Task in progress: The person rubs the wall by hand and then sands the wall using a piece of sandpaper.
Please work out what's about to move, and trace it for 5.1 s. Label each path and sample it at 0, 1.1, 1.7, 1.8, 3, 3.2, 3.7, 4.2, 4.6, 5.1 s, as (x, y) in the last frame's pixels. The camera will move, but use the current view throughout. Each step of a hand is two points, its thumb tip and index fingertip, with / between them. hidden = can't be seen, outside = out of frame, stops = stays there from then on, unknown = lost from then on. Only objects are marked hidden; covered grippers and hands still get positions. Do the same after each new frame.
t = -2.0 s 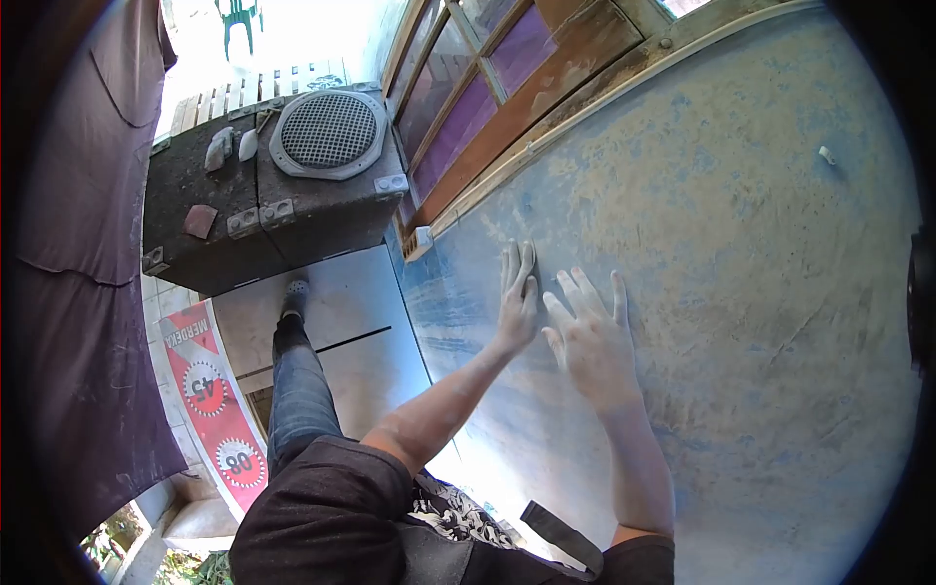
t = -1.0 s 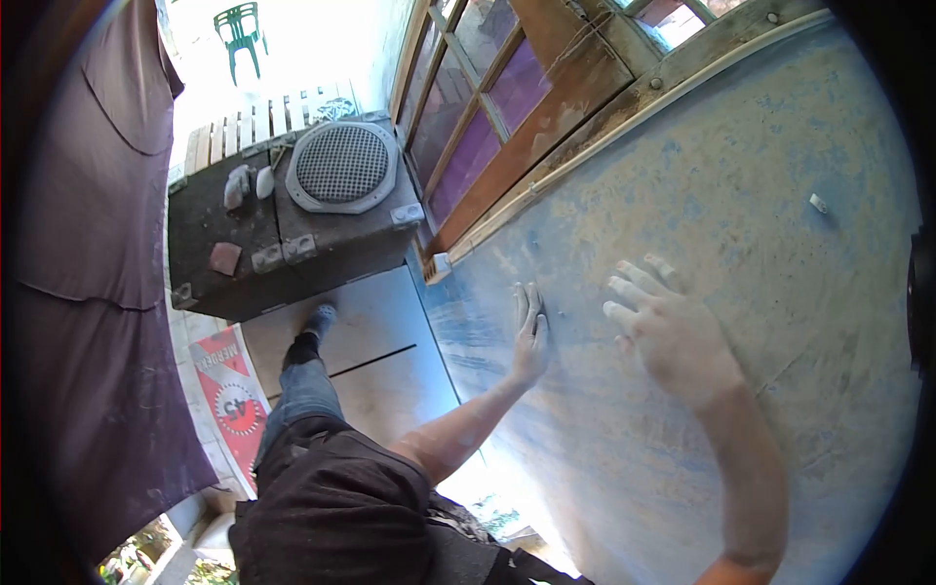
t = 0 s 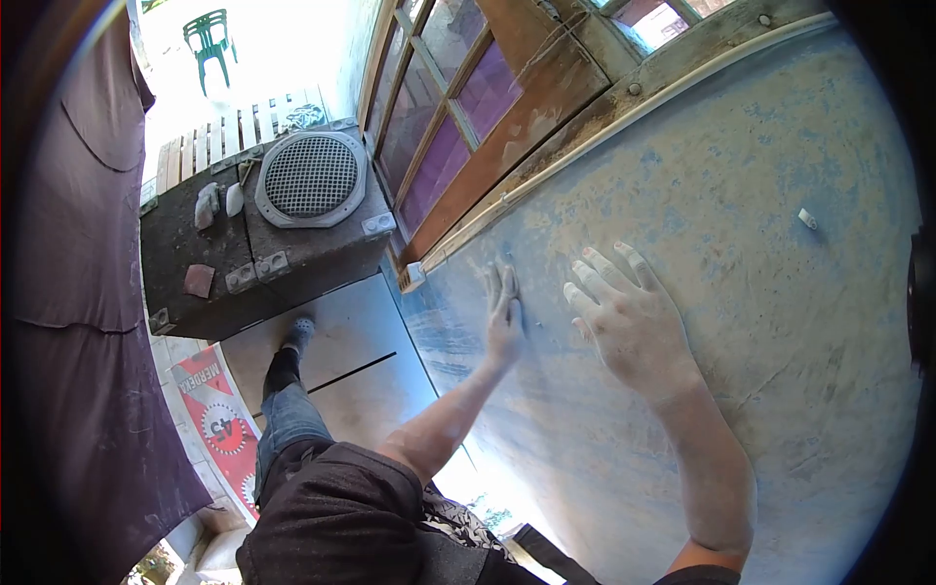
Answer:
folded piece of sandpaper: (512, 284) (469, 259) (496, 271) (509, 280) (476, 254) (512, 291) (517, 301) (508, 287) (509, 274) (514, 300)
left hand: (514, 299)/(508, 267) (480, 264)/(470, 243) (496, 279)/(485, 253) (504, 294)/(497, 266) (484, 263)/(474, 240) (511, 304)/(507, 274) (518, 314)/(513, 286) (508, 297)/(504, 270) (513, 287)/(506, 260) (515, 310)/(507, 282)
right hand: (579, 319)/(573, 288) (567, 321)/(561, 295) (560, 326)/(556, 295) stops

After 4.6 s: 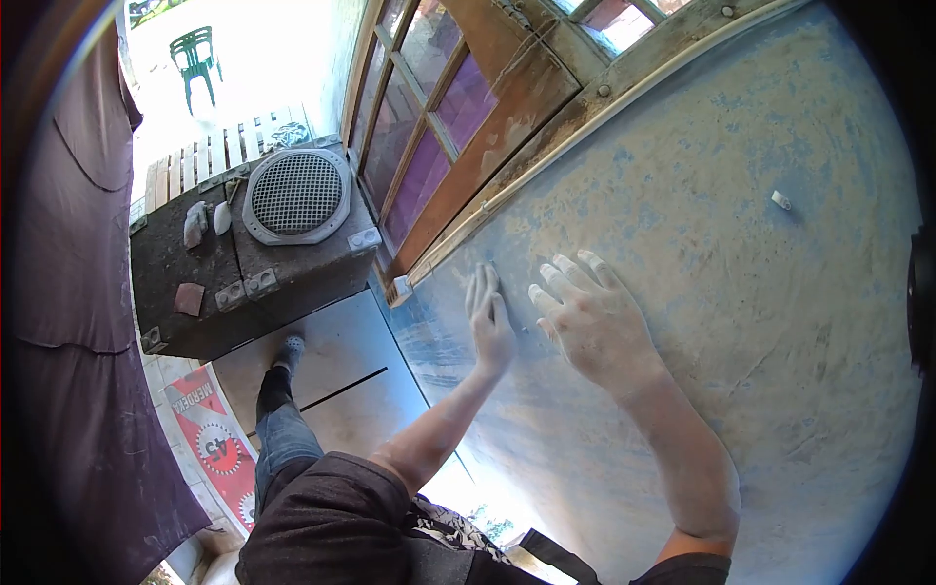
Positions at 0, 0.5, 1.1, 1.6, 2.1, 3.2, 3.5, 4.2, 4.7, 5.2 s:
folded piece of sandpaper: (493, 281) (499, 307) (474, 299) (470, 281) (464, 290) (488, 265) (469, 284) (496, 246) (502, 250) (502, 324)
left hand: (497, 293)/(489, 268) (500, 316)/(491, 290) (479, 304)/(472, 283) (476, 284)/(470, 257) (466, 281)/(458, 262) (489, 282)/(479, 250) (468, 283)/(462, 264) (493, 251)/(486, 232) (505, 256)/(495, 232) (500, 332)/(491, 308)
right hand: (543, 322)/(539, 291) (547, 319)/(544, 287) (550, 322)/(545, 290) (544, 325)/(540, 295) (549, 320)/(544, 287) (545, 320)/(543, 293) (560, 335)/(554, 309) (581, 343)/(576, 307) (572, 346)/(571, 310) (562, 340)/(560, 307)

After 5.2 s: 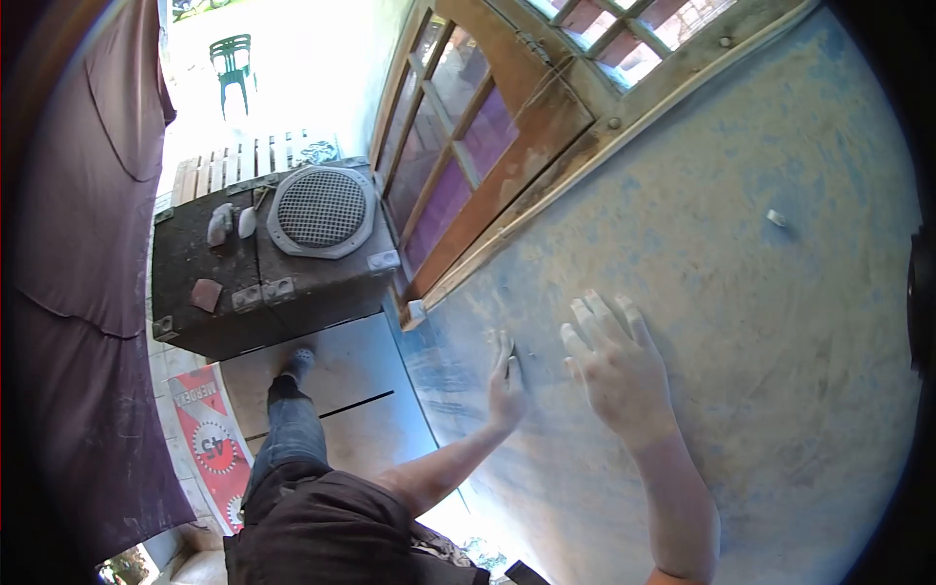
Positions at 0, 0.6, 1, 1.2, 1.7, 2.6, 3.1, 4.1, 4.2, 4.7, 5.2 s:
folded piece of sandpaper: (510, 350) (485, 337) (495, 339) (458, 314) (449, 308) (483, 354) (496, 374) (527, 365) (531, 380) (529, 339) (522, 316)
left hand: (509, 357)/(501, 333) (493, 341)/(486, 317) (495, 350)/(488, 324) (466, 316)/(457, 299) (459, 313)/(449, 295) (495, 356)/(485, 335) (505, 380)/(491, 358) (529, 377)/(519, 347) (534, 395)/(528, 365) (534, 355)/(525, 322) (521, 329)/(529, 318)
right hand: (566, 360)/(566, 328) (562, 360)/(561, 331) (549, 364)/(549, 338) (549, 354)/(543, 331) (531, 362)/(528, 339) (547, 351)/(551, 315) (648, 399)/(648, 355) (636, 402)/(640, 369) stops

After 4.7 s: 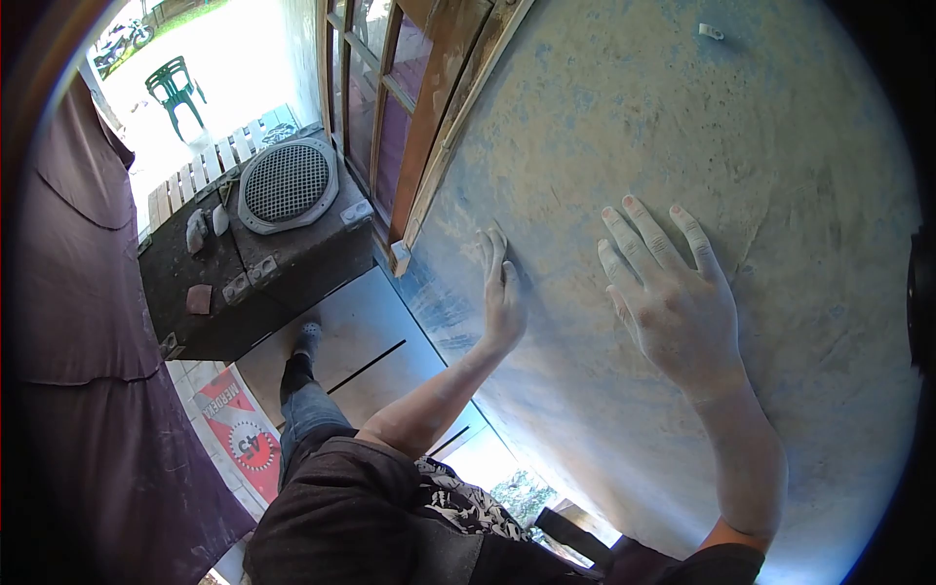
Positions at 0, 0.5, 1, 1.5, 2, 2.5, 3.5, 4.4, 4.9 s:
folded piece of sandpaper: (499, 246) (492, 226) (540, 217) (540, 258) (559, 278) (558, 268) (557, 251) (537, 203) (516, 172)
left hand: (506, 261)/(492, 229) (493, 239)/(501, 227) (526, 243)/(517, 198) (539, 284)/(529, 246) (557, 306)/(555, 269) (549, 287)/(540, 248) (549, 275)/(545, 235) (538, 233)/(528, 194) (528, 206)/(511, 167)

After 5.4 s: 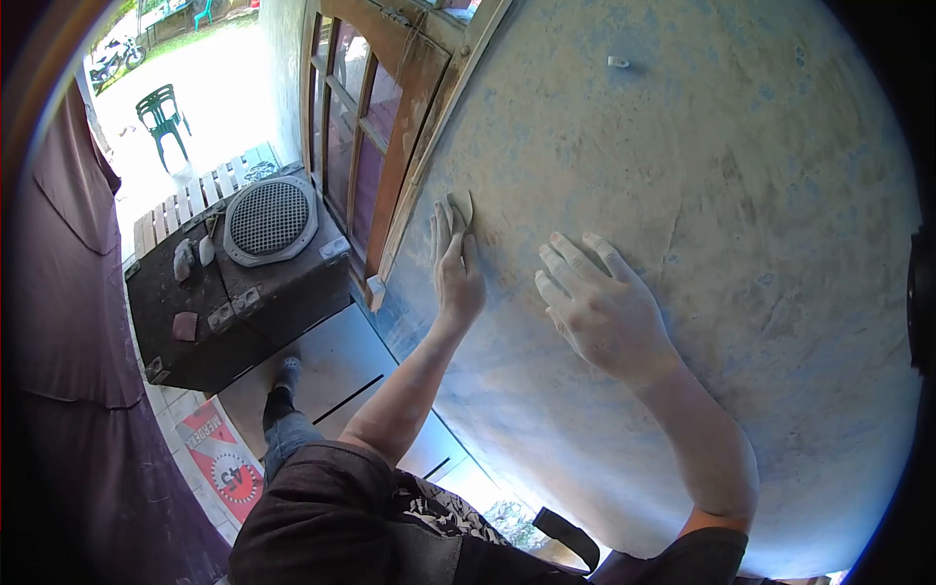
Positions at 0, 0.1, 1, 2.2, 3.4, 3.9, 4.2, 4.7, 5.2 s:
folded piece of sandpaper: (461, 211) (451, 229) (438, 263) (447, 277) (425, 240) (417, 232) (451, 283) (432, 249) (440, 256)
left hand: (467, 242)/(462, 215) (455, 253)/(448, 228) (448, 277)/(441, 254) (452, 290)/(441, 269) (432, 259)/(422, 237) (427, 249)/(416, 229) (454, 296)/(446, 271) (438, 267)/(430, 244) (441, 266)/(430, 246)
right hand: (556, 306)/(545, 276) (556, 307)/(545, 278) (548, 313)/(537, 287) (535, 339)/(524, 311) (534, 315)/(520, 293) (523, 316)/(513, 292) (535, 325)/(526, 299) (526, 257)/(516, 229) (515, 251)/(502, 230)

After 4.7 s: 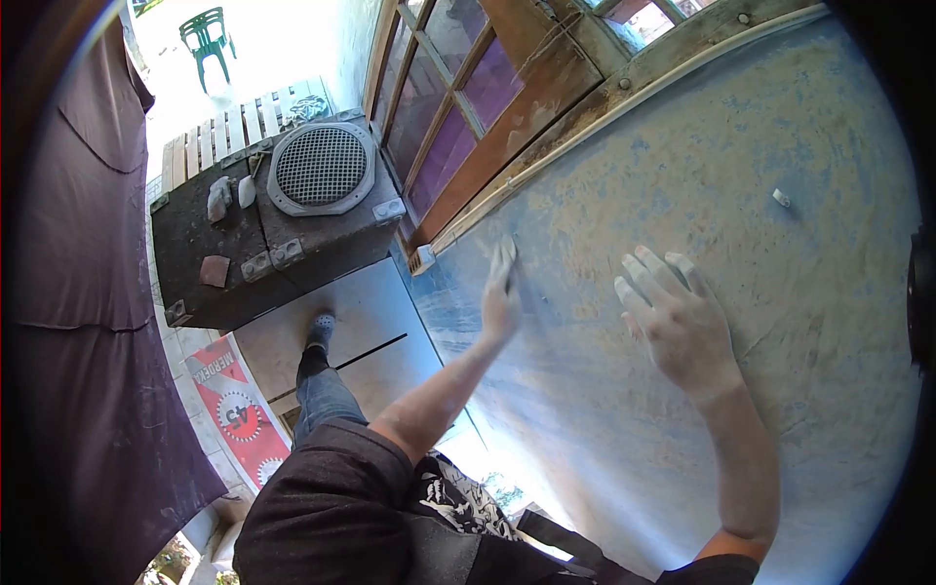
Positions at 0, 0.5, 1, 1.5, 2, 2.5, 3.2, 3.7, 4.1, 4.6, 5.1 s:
folded piece of sandpaper: (510, 252) (518, 260) (517, 270) (512, 253) (503, 241) (493, 222) (521, 271) (498, 256) (502, 252) (498, 257) (491, 242)
left hand: (513, 272)/(508, 245) (517, 271)/(508, 247) (521, 280)/(516, 257) (516, 268)/(510, 249) (509, 253)/(501, 232) (500, 238)/(493, 216) (522, 287)/(517, 264) (501, 270)/(494, 250) (502, 269)/(499, 246) (497, 259)/(492, 241) (490, 245)/(487, 230)
right hand: (627, 318)/(623, 286) (618, 308)/(610, 282) (602, 310)/(597, 279) (602, 309)/(598, 277) (598, 312)/(593, 280) (595, 311)/(591, 281) (593, 312)/(588, 281) (582, 316)/(579, 286) (577, 321)/(572, 290) unknown

